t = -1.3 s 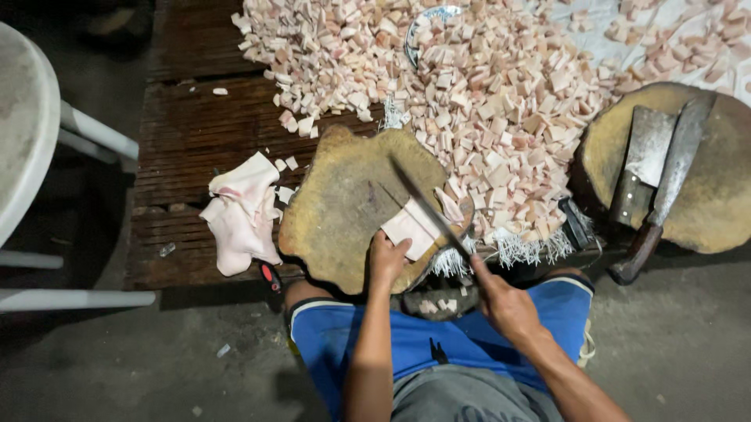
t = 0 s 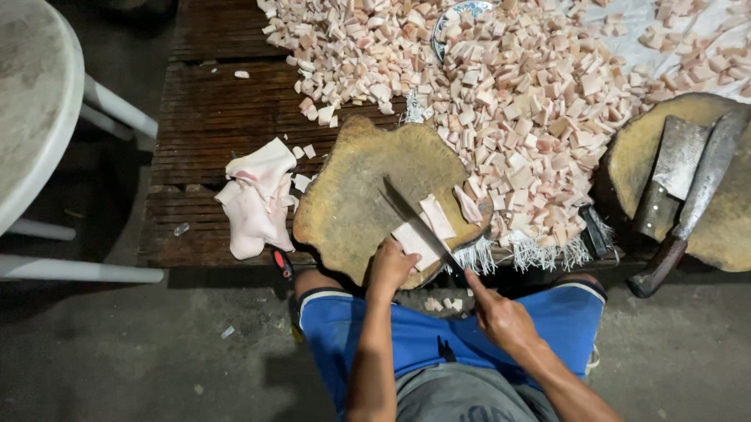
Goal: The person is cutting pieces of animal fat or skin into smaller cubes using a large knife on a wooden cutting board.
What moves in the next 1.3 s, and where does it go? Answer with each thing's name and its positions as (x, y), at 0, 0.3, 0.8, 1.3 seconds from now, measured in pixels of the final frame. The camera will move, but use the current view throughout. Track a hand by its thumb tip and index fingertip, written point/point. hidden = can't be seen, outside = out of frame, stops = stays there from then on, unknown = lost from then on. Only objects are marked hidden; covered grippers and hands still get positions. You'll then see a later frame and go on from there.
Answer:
long dark-bladed knife: (439, 246) (447, 220) (436, 246) (433, 215)
left hand: (419, 255)/(412, 256) (419, 255)/(414, 258) (420, 244)/(400, 228) (410, 226)/(391, 212)
right hand: (481, 307)/(473, 267) (496, 298)/(493, 257) (478, 304)/(469, 264) (450, 250)/(452, 218)

